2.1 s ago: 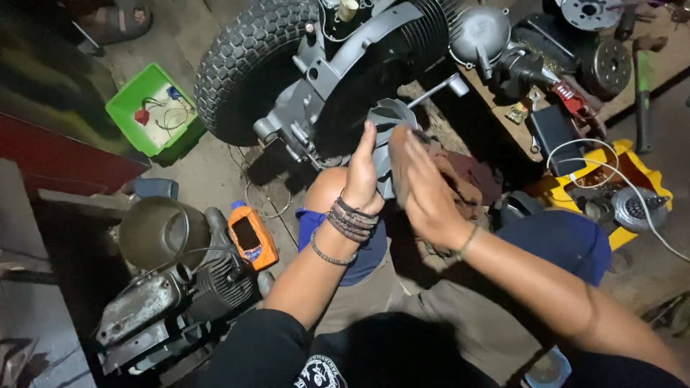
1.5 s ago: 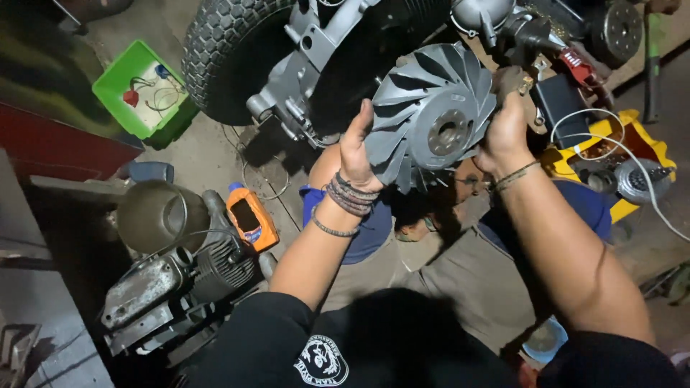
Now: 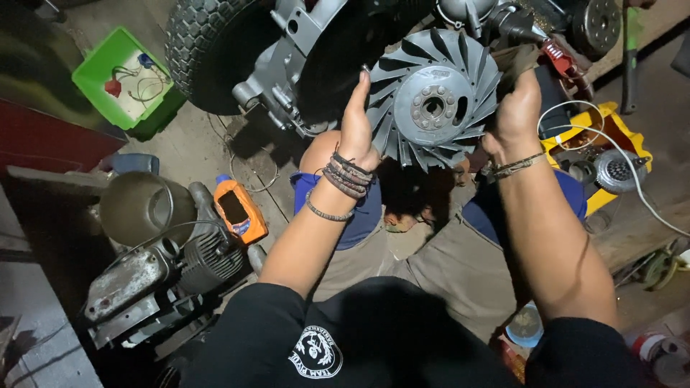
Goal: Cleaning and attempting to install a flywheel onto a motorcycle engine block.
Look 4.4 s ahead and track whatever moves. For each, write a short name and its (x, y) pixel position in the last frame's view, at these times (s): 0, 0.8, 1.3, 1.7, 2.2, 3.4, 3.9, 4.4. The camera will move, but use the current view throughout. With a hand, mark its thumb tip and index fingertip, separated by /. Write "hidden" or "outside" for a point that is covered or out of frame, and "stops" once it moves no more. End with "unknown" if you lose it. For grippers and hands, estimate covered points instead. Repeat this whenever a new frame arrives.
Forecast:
grey finned metal flywheel: (432, 102) (379, 143) (378, 147) (383, 146) (382, 142) (471, 120) (451, 121) (445, 125)
brown cleaning rag: (517, 63) (426, 144) (426, 148) (432, 146) (429, 144) (545, 94) (495, 92) (492, 110)
left hand: (360, 78)/(384, 73) (324, 89)/(367, 68) (323, 100)/(359, 89) (325, 101)/(358, 96) (329, 94)/(361, 100) (438, 93)/(443, 96) (405, 84)/(423, 82) (421, 99)/(417, 89)
right hand: (527, 57)/(489, 59) (401, 183)/(389, 179) (385, 187)/(376, 191) (390, 188)/(379, 194) (417, 195)/(404, 163) (542, 87)/(520, 96) (490, 116)/(486, 113) (487, 109)/(482, 119)

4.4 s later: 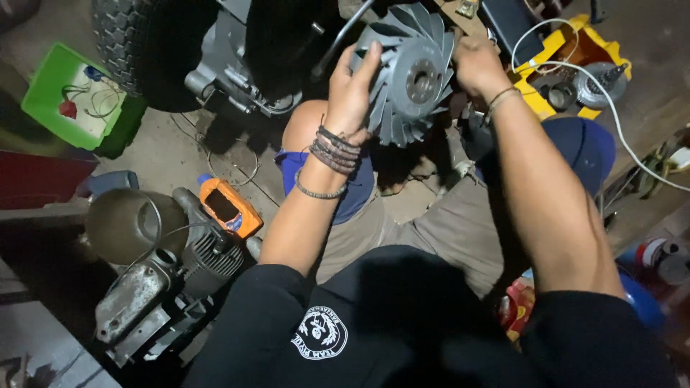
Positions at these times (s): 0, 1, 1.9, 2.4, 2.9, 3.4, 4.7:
grey finned metal flywheel: (408, 75) (384, 75) (374, 87) (373, 88) (379, 95) (375, 96) (373, 90)
brown cleaning rag: (464, 48) (400, 83) (396, 70) (420, 78) (405, 84) (401, 96) (418, 89)
left hand: (374, 51)/(372, 42) (370, 47)/(363, 47) (369, 64)/(356, 51) (366, 60)/(354, 50) (362, 61)/(358, 57) (356, 62)/(356, 56) (361, 57)/(362, 51)
right hand: (458, 48)/(454, 60) (396, 80)/(400, 75) (389, 88)/(379, 70) (395, 113)/(386, 70) (397, 101)/(375, 89) (402, 90)/(374, 84) (448, 60)/(428, 52)

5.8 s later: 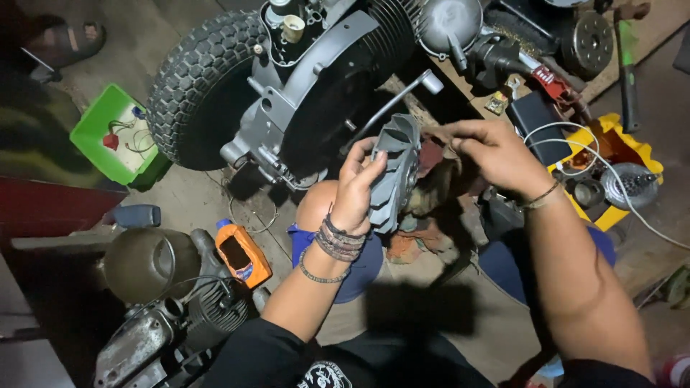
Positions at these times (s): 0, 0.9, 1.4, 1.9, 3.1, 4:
grey finned metal flywheel: (395, 172) (394, 180) (393, 177) (392, 176) (391, 175) (416, 169)
brown cleaning rag: (437, 162) (429, 165) (433, 167) (431, 169) (434, 158) (472, 168)
left hand: (385, 151)/(384, 138) (398, 157)/(392, 144) (388, 147)/(383, 137) (391, 149)/(384, 141) (387, 159)/(382, 139) (374, 169)/(384, 141)
right hand: (462, 142)/(443, 135) (424, 147)/(411, 135) (419, 148)/(405, 135) (431, 146)/(417, 141) (439, 134)/(423, 120) (465, 91)/(452, 120)

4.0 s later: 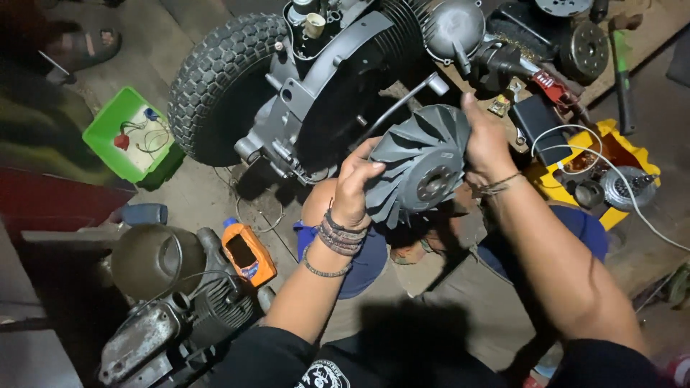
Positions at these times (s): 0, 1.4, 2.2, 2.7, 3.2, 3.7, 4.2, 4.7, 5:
grey finned metal flywheel: (420, 167) (434, 169) (437, 169) (435, 167) (435, 164) (438, 165) (436, 164) (435, 164) (441, 163)
brown cleaning rag: (474, 167) (498, 131) (499, 131) (499, 127) (497, 125) (498, 127) (497, 127) (495, 127) (504, 127)
left hand: (381, 164)/(391, 138) (366, 124)/(383, 130) (365, 127)/(381, 130) (361, 128)/(378, 132) (367, 130)/(382, 134) (376, 130)/(382, 132) (378, 133)/(380, 129) (387, 137)/(383, 127) (395, 145)/(402, 130)
right hand: (468, 94)/(455, 122) (484, 105)/(480, 101) (492, 108)/(487, 113) (491, 104)/(486, 113) (482, 96)/(475, 102) (483, 98)/(477, 102) (489, 98)/(484, 103) (493, 95)/(487, 102) (503, 101)/(486, 103)

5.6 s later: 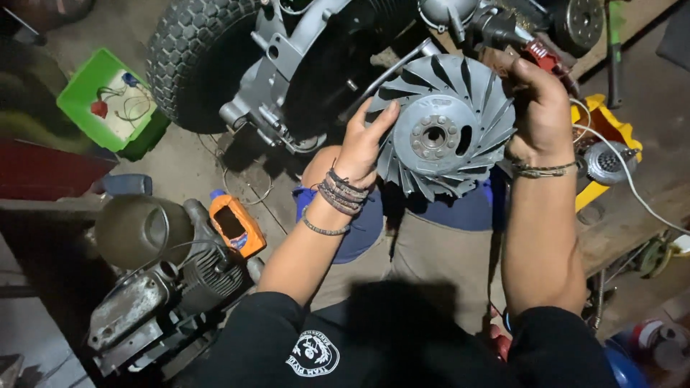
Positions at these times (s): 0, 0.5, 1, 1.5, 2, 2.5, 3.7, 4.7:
grey finned metal flywheel: (439, 128) (445, 139) (420, 154) (418, 151) (416, 155) (410, 158) (408, 157) (414, 158)
brown cleaning rag: (502, 67) (500, 78) (451, 76) (556, 72) (456, 136) (438, 146) (440, 136) (462, 140)
left hand: (393, 110)/(397, 96) (400, 124)/(406, 118) (381, 134)/(396, 131) (390, 131)/(391, 125) (397, 129)/(391, 121) (393, 133)/(382, 125) (390, 127)/(383, 121) (397, 133)/(387, 124)
right hand: (525, 66)/(505, 61) (524, 78)/(490, 68) (440, 89)/(435, 63) (532, 70)/(546, 60) (444, 166)/(456, 118) (431, 174)/(478, 112) (425, 171)/(459, 96) (475, 172)/(486, 127)

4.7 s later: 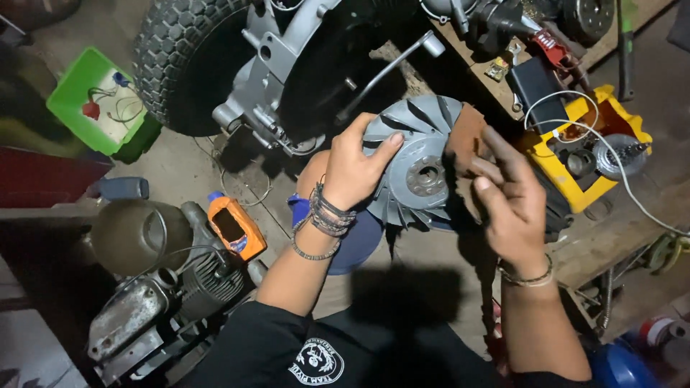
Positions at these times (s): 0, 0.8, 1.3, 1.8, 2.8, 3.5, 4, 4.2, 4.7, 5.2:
grey finned metal flywheel: (418, 164) (418, 165) (410, 166) (405, 167) (402, 167) (403, 168) (412, 165) (404, 167) stops
brown cleaning rag: (469, 145) (467, 147) (446, 144) (447, 127) (441, 132) (402, 108) (445, 136) (437, 130) (425, 133) (433, 132)
right hand: (482, 179)/(494, 132) (477, 186)/(498, 123) (449, 175)/(457, 104) (429, 154)/(443, 80) (438, 167)/(442, 93) (412, 127)/(401, 50) (462, 175)/(460, 118) (441, 163)/(429, 98) (444, 170)/(433, 85) (463, 171)/(445, 88)

